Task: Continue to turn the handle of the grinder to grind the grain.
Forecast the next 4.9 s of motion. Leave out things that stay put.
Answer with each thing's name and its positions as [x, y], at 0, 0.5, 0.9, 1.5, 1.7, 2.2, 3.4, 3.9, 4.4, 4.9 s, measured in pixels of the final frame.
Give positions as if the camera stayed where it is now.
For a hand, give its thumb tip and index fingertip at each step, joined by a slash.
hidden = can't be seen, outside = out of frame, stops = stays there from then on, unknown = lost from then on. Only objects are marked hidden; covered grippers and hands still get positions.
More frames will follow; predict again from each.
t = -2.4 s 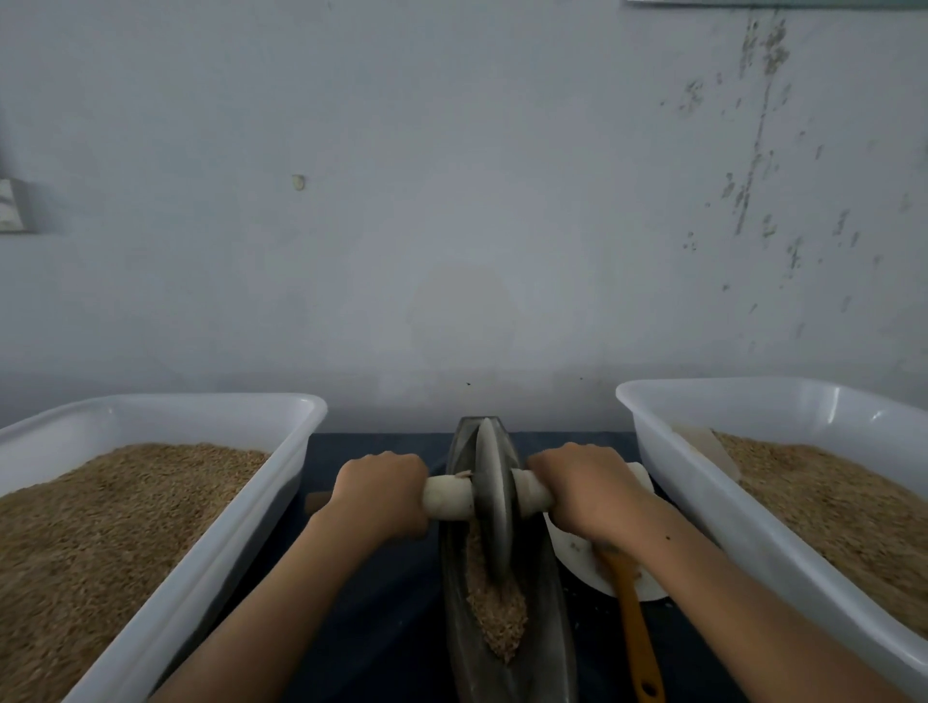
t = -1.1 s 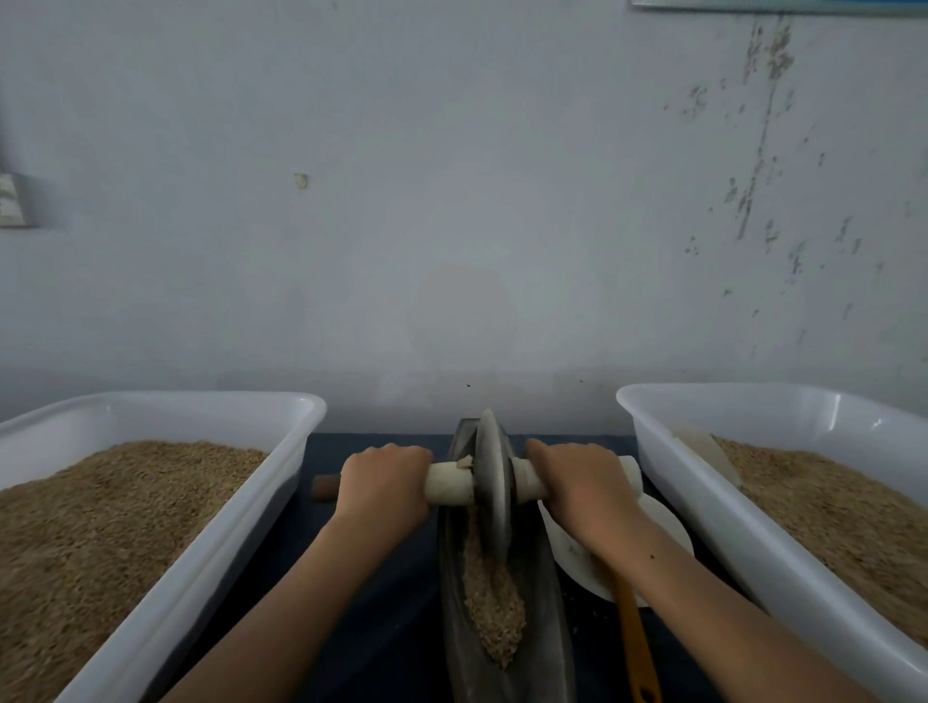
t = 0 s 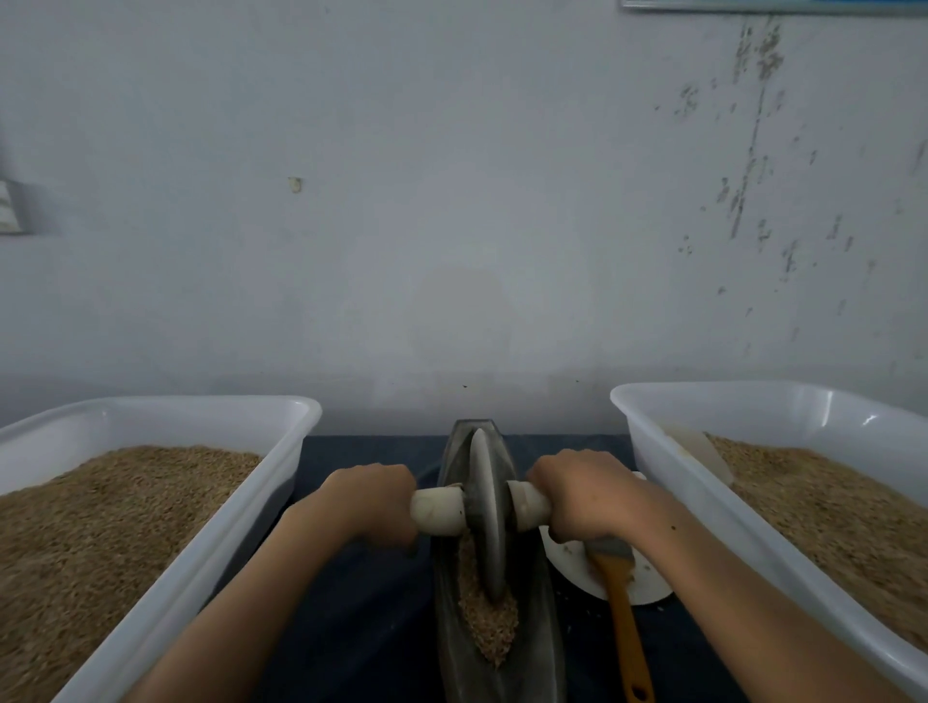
metal grinding wheel with axle handles: [486, 509] [486, 490] [490, 493] [489, 507] [486, 486] [490, 509] [488, 496] [487, 485] [493, 508] [488, 505]
left hand: [413, 541]/[407, 505] [418, 494]/[414, 472] [415, 492]/[413, 471] [410, 535]/[406, 497] [419, 485]/[416, 468] [408, 538]/[402, 502] [414, 512]/[407, 481] [417, 483]/[416, 466] [414, 533]/[407, 495] [412, 537]/[406, 496]
right hand: [552, 513]/[540, 499] [539, 483]/[529, 474] [547, 492]/[533, 486] [552, 514]/[539, 501] [538, 480]/[527, 469] [554, 522]/[544, 509] [548, 493]/[532, 484] [531, 478]/[524, 464] [552, 520]/[540, 508] [549, 503]/[539, 494]

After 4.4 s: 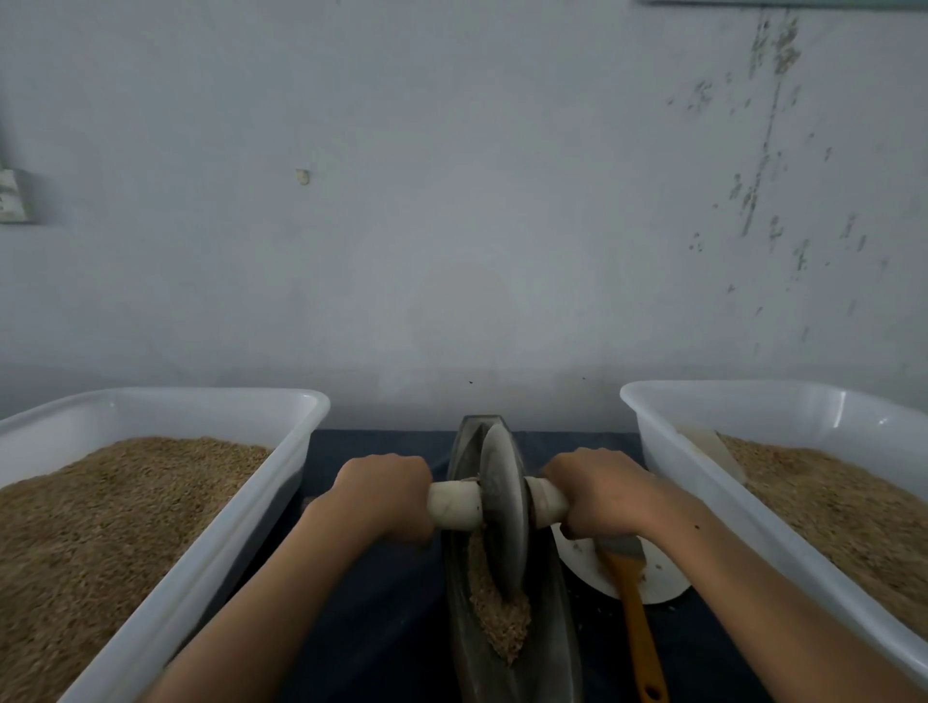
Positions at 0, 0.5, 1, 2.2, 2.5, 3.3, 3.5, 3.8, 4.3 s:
metal grinding wheel with axle handles: [503, 504] [498, 501] [492, 481] [499, 498] [497, 487] [498, 497] [499, 504] [496, 480] [499, 494]
left hand: [423, 528]/[416, 490] [421, 532]/[415, 491] [428, 476]/[425, 461] [420, 522]/[416, 490] [428, 495]/[422, 471] [423, 518]/[414, 485] [418, 536]/[409, 500] [422, 479]/[420, 464] [420, 507]/[413, 482]
right hand: [562, 518]/[551, 505] [560, 501]/[550, 491] [548, 471]/[537, 455] [557, 495]/[542, 486] [547, 481]/[538, 465] [563, 493]/[548, 487] [564, 509]/[553, 499] [543, 473]/[537, 459] [560, 497]/[547, 489]

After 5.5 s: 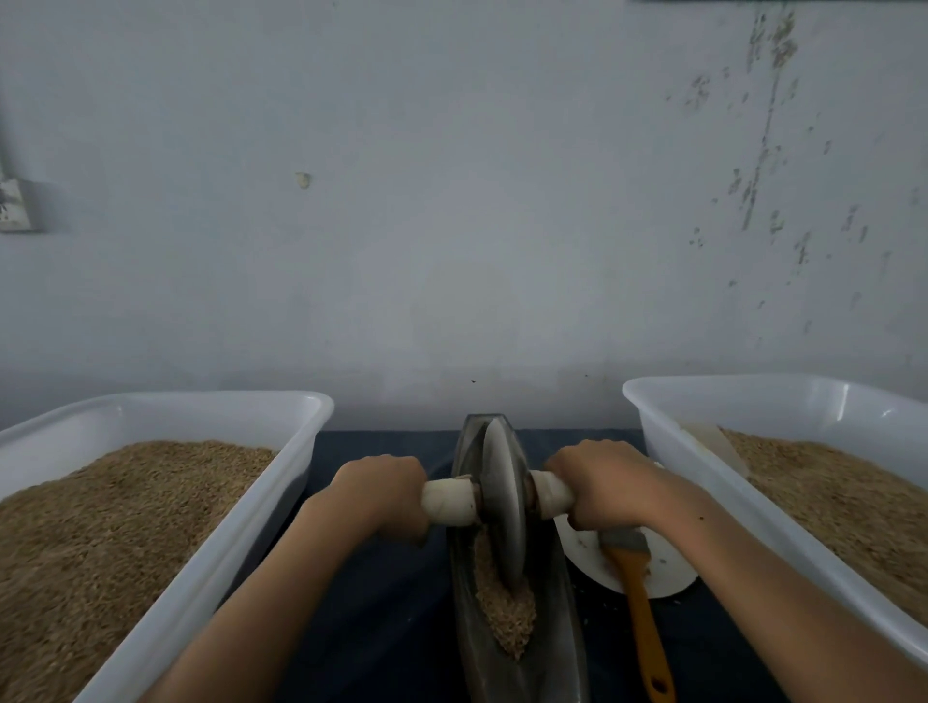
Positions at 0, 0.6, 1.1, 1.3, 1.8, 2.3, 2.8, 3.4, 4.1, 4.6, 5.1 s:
left hand: [420, 533]/[416, 495] [422, 512]/[419, 482] [431, 482]/[431, 463] [426, 501]/[426, 473] [429, 493]/[427, 471] [425, 536]/[422, 499] [428, 517]/[424, 484] [429, 493]/[427, 469] [429, 493]/[425, 472] [426, 513]/[423, 482] [424, 521]/[422, 485]
right hand: [569, 506]/[559, 497] [566, 493]/[552, 485] [558, 484]/[547, 477] [566, 495]/[552, 484] [559, 483]/[548, 475] [576, 532]/[569, 517] [568, 500]/[551, 488] [561, 481]/[550, 474] [559, 484]/[546, 477] [566, 497]/[551, 488] [571, 503]/[560, 496]

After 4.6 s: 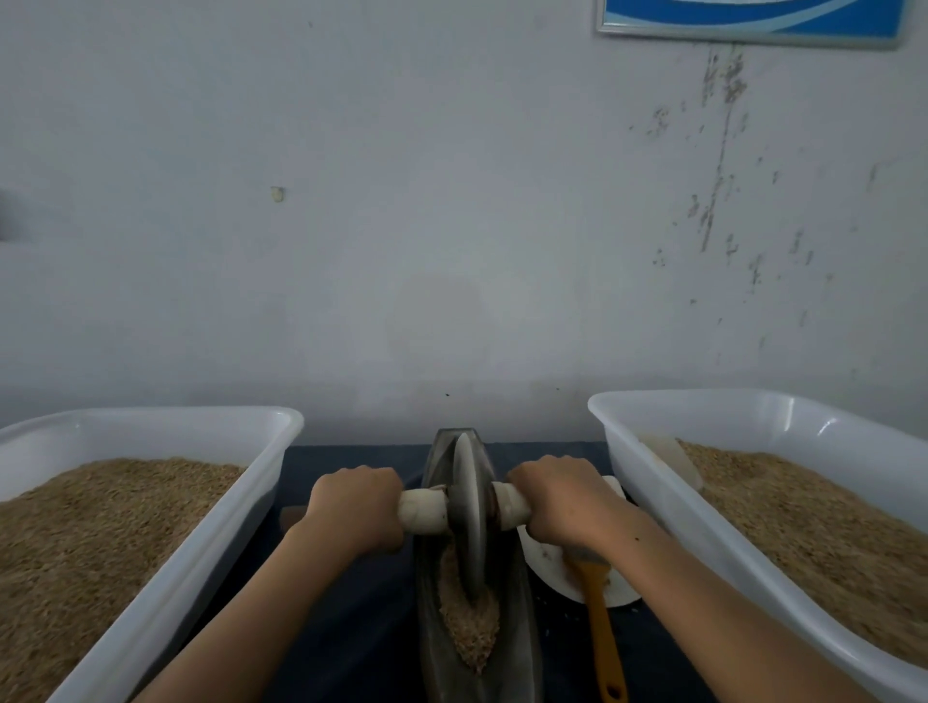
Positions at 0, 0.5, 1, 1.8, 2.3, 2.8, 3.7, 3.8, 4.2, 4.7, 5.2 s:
left hand: [395, 529]/[392, 498] [392, 537]/[391, 501] [401, 507]/[396, 484] [400, 502]/[397, 481] [391, 542]/[388, 505] [393, 539]/[391, 501] [391, 533]/[398, 504] [390, 533]/[395, 507] [397, 509]/[395, 493] [391, 526]/[393, 507] [391, 522]/[393, 501]
right hand: [531, 510]/[517, 501] [536, 516]/[526, 509] [520, 494]/[508, 483] [520, 494]/[512, 488] [529, 510]/[517, 505] [532, 516]/[517, 504] [530, 517]/[519, 513] [529, 515]/[517, 510] [521, 500]/[505, 487] [523, 501]/[506, 488] [531, 517]/[517, 509]

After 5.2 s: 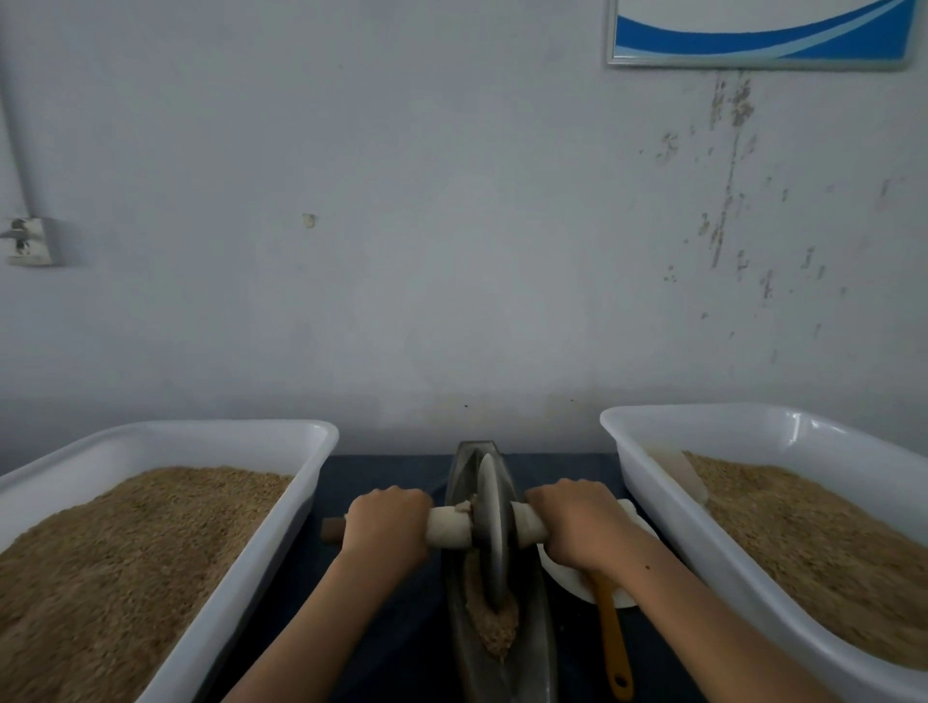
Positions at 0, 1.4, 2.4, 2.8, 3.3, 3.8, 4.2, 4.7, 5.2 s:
metal grinding wheel with axle handles: [492, 526] [489, 513] [490, 533] [488, 506] [496, 535] [491, 516] [493, 522] [494, 533] [491, 506]
right hand: [547, 524]/[534, 516] [537, 507]/[524, 497] [540, 526]/[525, 510] [533, 499]/[520, 486] [537, 530]/[525, 509] [531, 508]/[522, 493] [535, 511]/[524, 499] [534, 525]/[523, 503] [535, 498]/[522, 484]

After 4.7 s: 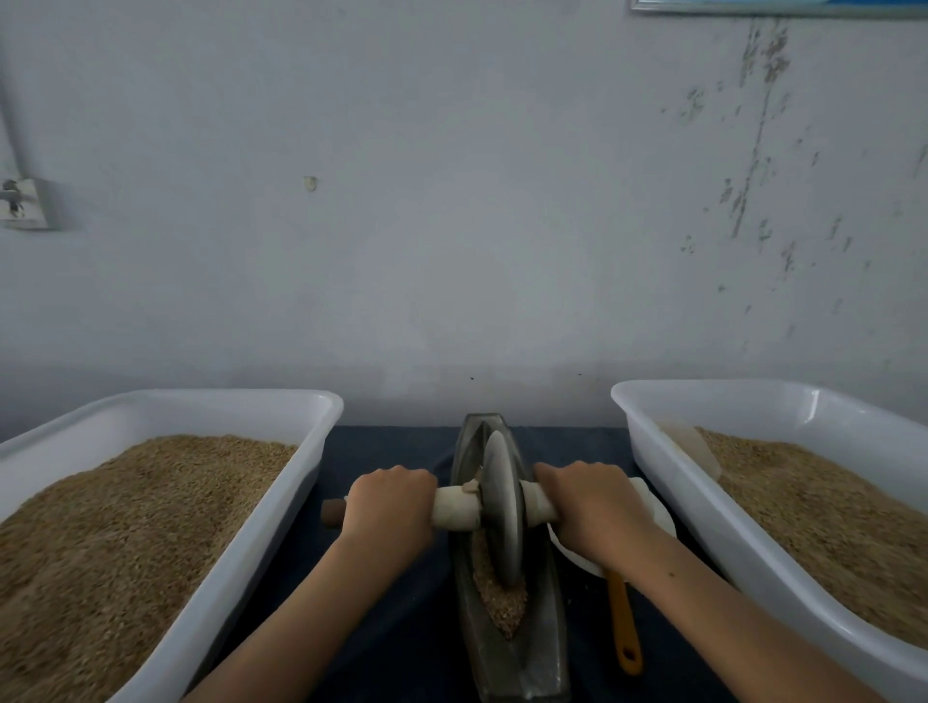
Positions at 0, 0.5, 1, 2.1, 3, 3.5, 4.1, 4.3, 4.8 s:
metal grinding wheel with axle handles: [502, 506] [499, 479] [505, 501] [500, 485] [498, 491] [500, 501] [502, 517] [503, 496] [503, 507]
left hand: [425, 507]/[426, 487] [427, 481]/[426, 464] [428, 498]/[428, 479] [429, 487]/[428, 472] [432, 488]/[431, 471] [426, 511]/[423, 484] [419, 542]/[416, 506] [425, 500]/[423, 479] [424, 511]/[422, 489]
right hand: [543, 499]/[532, 477] [543, 472]/[530, 457] [546, 495]/[532, 477] [544, 477]/[532, 467] [545, 481]/[534, 464] [554, 493]/[531, 478] [561, 522]/[550, 506] [553, 496]/[536, 488] [547, 502]/[539, 489]

